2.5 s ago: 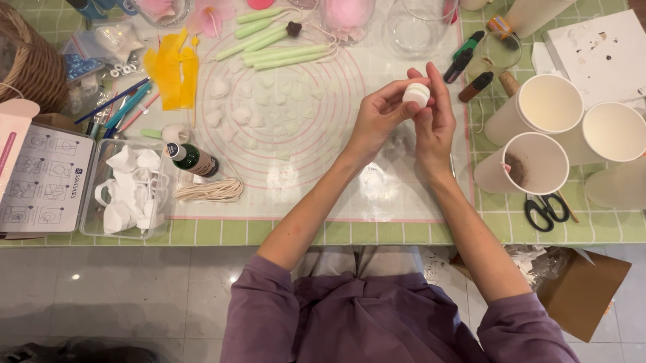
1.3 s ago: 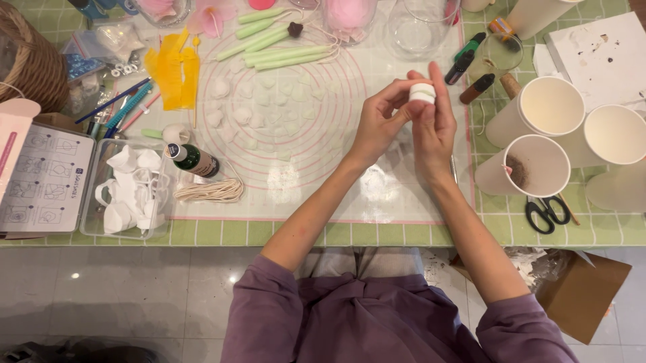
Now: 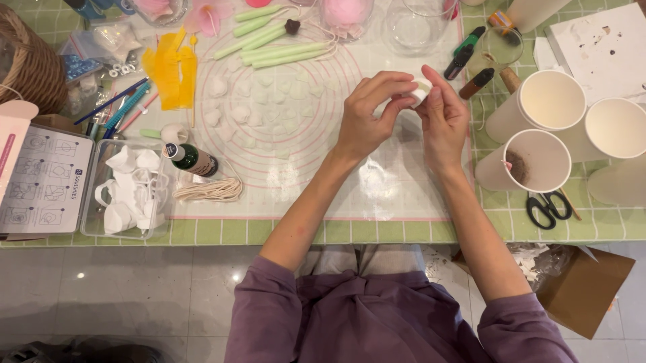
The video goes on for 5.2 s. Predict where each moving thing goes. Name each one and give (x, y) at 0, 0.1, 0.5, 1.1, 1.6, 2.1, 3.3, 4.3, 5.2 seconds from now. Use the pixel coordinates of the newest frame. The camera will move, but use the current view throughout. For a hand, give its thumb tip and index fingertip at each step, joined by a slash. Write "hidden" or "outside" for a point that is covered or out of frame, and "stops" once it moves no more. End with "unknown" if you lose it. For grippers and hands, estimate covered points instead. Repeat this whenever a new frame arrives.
white silicone petal mold half (convex): (420, 87) (420, 87) (418, 88) (417, 93) (416, 101) (414, 101) (378, 72) (380, 97) (380, 102)
left hand: (410, 100)/(413, 87) (409, 99)/(412, 86) (410, 97)/(412, 87) (423, 118)/(420, 71) (425, 113)/(425, 87) (420, 110)/(424, 88) (375, 70)/(385, 53) (407, 96)/(409, 87) (403, 95)/(400, 92)
right hand: (437, 90)/(425, 71) (436, 89)/(422, 73) (430, 91)/(416, 77) (427, 101)/(412, 87) (424, 103)/(407, 94) (419, 106)/(404, 99) (426, 91)/(412, 72) (431, 93)/(414, 88) (426, 94)/(419, 95)

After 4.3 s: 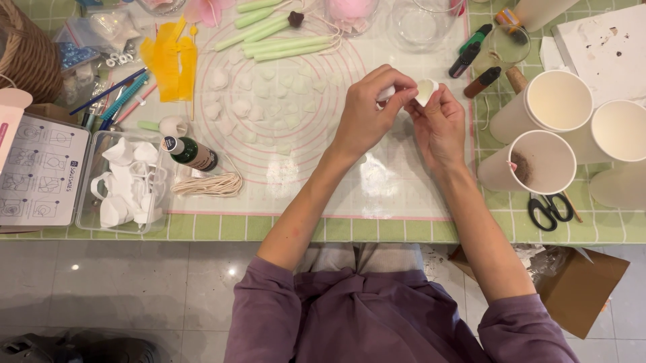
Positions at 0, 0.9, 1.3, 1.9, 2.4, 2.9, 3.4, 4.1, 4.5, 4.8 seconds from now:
white silicone petal mold half (convex): (386, 94) (385, 98) (355, 80) (369, 90) (374, 93) (368, 93) (296, 64) hidden hidden hidden
white silicone petal mold half (concave): (426, 93) (423, 94) (424, 101) (417, 115) (418, 112) (415, 113) (418, 99) (411, 99) (413, 98) (417, 94)
pale green wax petal: (424, 91) (419, 88) (393, 64) (408, 90) hidden hidden hidden hidden hidden hidden
left hand: (414, 93)/(415, 85) (409, 92)/(406, 89) (388, 69)/(389, 69) (399, 82)/(398, 75) (400, 87)/(396, 91) (393, 88)/(390, 89) (321, 59)/(314, 59) (272, 52)/(262, 59) (257, 65)/(250, 65) (256, 69)/(241, 61)
right hand: (437, 91)/(419, 86) (432, 93)/(424, 93) (447, 85)/(427, 86) (417, 93)/(402, 96) (402, 101)/(392, 106) (397, 103)/(389, 109) (415, 98)/(405, 82) (416, 89)/(409, 85) (418, 88)/(410, 82) (424, 83)/(415, 75)

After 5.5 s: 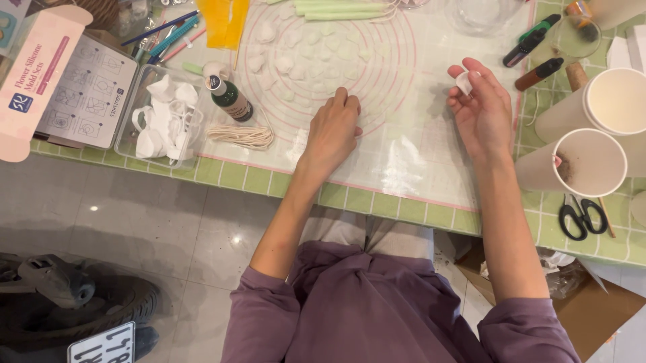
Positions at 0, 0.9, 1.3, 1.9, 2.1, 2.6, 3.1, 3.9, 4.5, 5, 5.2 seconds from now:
white silicone petal mold half (convex): hidden hidden hidden hidden (369, 101) (416, 79) (425, 73) (439, 64) (438, 72) (432, 49) (446, 60)
white silicone petal mold half (concave): (464, 83) (461, 86) (463, 86) (462, 76) (451, 79) (441, 87) (446, 85) (456, 86) (453, 88) (459, 85) (466, 85)
left hand: (352, 131)/(353, 115) (352, 132)/(351, 113) (353, 132)/(352, 113) (355, 122)/(357, 116) (391, 109)/(386, 104) (443, 82)/(433, 80) (448, 80)/(438, 70) (452, 82)/(457, 75) (451, 89)/(451, 78) (435, 50)/(446, 36) (450, 71)/(464, 54)
right hand: (475, 74)/(466, 61) (473, 77)/(464, 62) (474, 77)/(465, 63) (478, 76)/(464, 59) (469, 79)/(454, 62) (455, 86)/(437, 71) (454, 88)/(442, 70) (466, 91)/(457, 71) (457, 91)/(448, 74) (476, 83)/(459, 71) (486, 80)/(464, 72)

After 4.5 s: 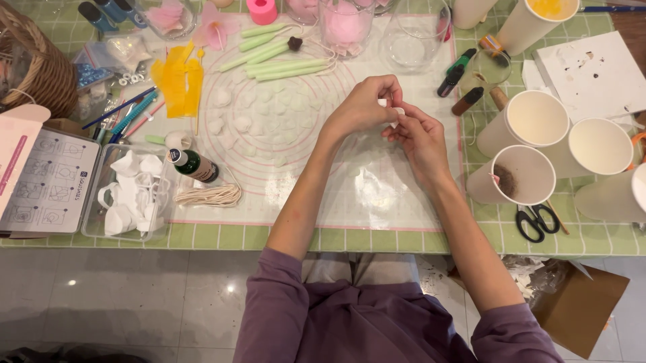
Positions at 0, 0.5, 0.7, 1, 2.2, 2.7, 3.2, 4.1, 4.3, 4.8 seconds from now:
white silicone petal mold half (convex): (382, 103) (372, 83) (385, 92) (398, 96) (407, 112) (419, 101) (433, 106) (420, 97) (417, 94) (421, 103)
white silicone petal mold half (concave): (398, 114) (402, 111) (408, 110) (409, 111) (407, 117) (418, 109) (432, 112) (416, 105) (414, 102) (420, 109)
left hand: (396, 116)/(393, 106) (374, 84)/(382, 71) (390, 101)/(399, 85) (395, 108)/(402, 85) (394, 119)/(417, 104) (425, 123)/(429, 72) (436, 120)/(441, 97) (420, 113)/(428, 89) (418, 109)/(423, 94) (421, 111)/(423, 104)
right hand: (401, 117)/(391, 102) (416, 108)/(399, 98) (424, 104)/(405, 98) (424, 105)/(408, 98) (427, 101)/(404, 106) (419, 113)/(419, 90) (429, 117)/(429, 102) (451, 113)/(459, 74) (432, 121)/(459, 74) (419, 117)/(419, 90)

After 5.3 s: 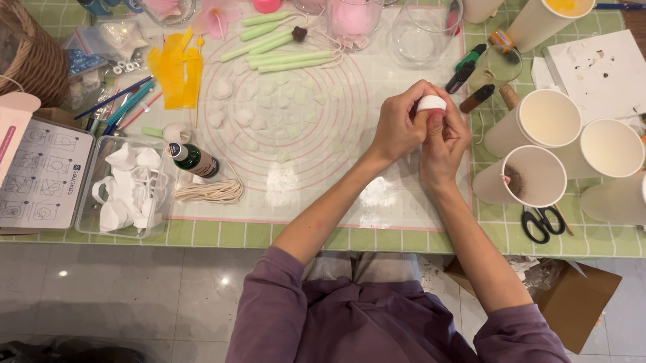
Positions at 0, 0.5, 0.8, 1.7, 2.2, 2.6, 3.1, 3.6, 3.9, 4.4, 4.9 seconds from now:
white silicone petal mold half (convex): (432, 100) (436, 97) (440, 94) (439, 105) (447, 96) (438, 88) (439, 93) (432, 96) (412, 75) (401, 101) (396, 103)
white silicone petal mold half (concave): (431, 107) (435, 104) (435, 103) (439, 112) (447, 104) (435, 97) (436, 99) (434, 101) (439, 100) (446, 103) (438, 106)
left hand: (436, 105)/(433, 99) (436, 106)/(439, 97) (439, 113)/(442, 95) (453, 114)/(441, 107) (454, 116)/(448, 102) (442, 104)/(442, 88) (439, 96)/(443, 93) (437, 101)/(428, 87) (403, 65)/(418, 66) (435, 103)/(435, 97) (429, 111)/(426, 106)
right hand: (434, 112)/(431, 89) (437, 111)/(437, 85) (452, 124)/(455, 75) (453, 112)/(443, 99) (460, 107)/(450, 88) (463, 113)/(452, 75) (438, 108)/(454, 74) (432, 105)/(444, 84) (445, 104)/(442, 81) (453, 107)/(441, 99) (439, 110)/(437, 109)

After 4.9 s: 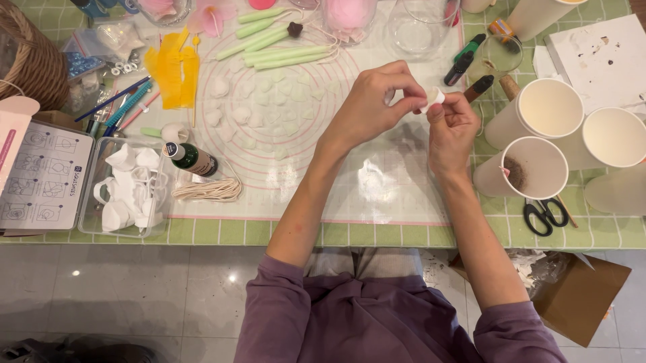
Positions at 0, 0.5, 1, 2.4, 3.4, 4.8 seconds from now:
white silicone petal mold half (convex): (390, 97) (345, 73) hidden hidden hidden hidden
white silicone petal mold half (concave): (434, 99) (437, 92) (438, 87) (440, 83) (428, 89) (410, 104)
pale green wax petal: (429, 95) hidden hidden (321, 72) (321, 72) hidden
left hand: (423, 105)/(420, 99) (376, 67)/(375, 66) (321, 67)/(318, 66) (358, 169)/(351, 156) (358, 172)/(353, 151) (405, 102)/(400, 99)
right hand: (434, 103)/(432, 102) (444, 96)/(435, 92) (449, 89)/(437, 85) (452, 86)/(437, 82) (439, 91)/(425, 72) (421, 106)/(404, 88)

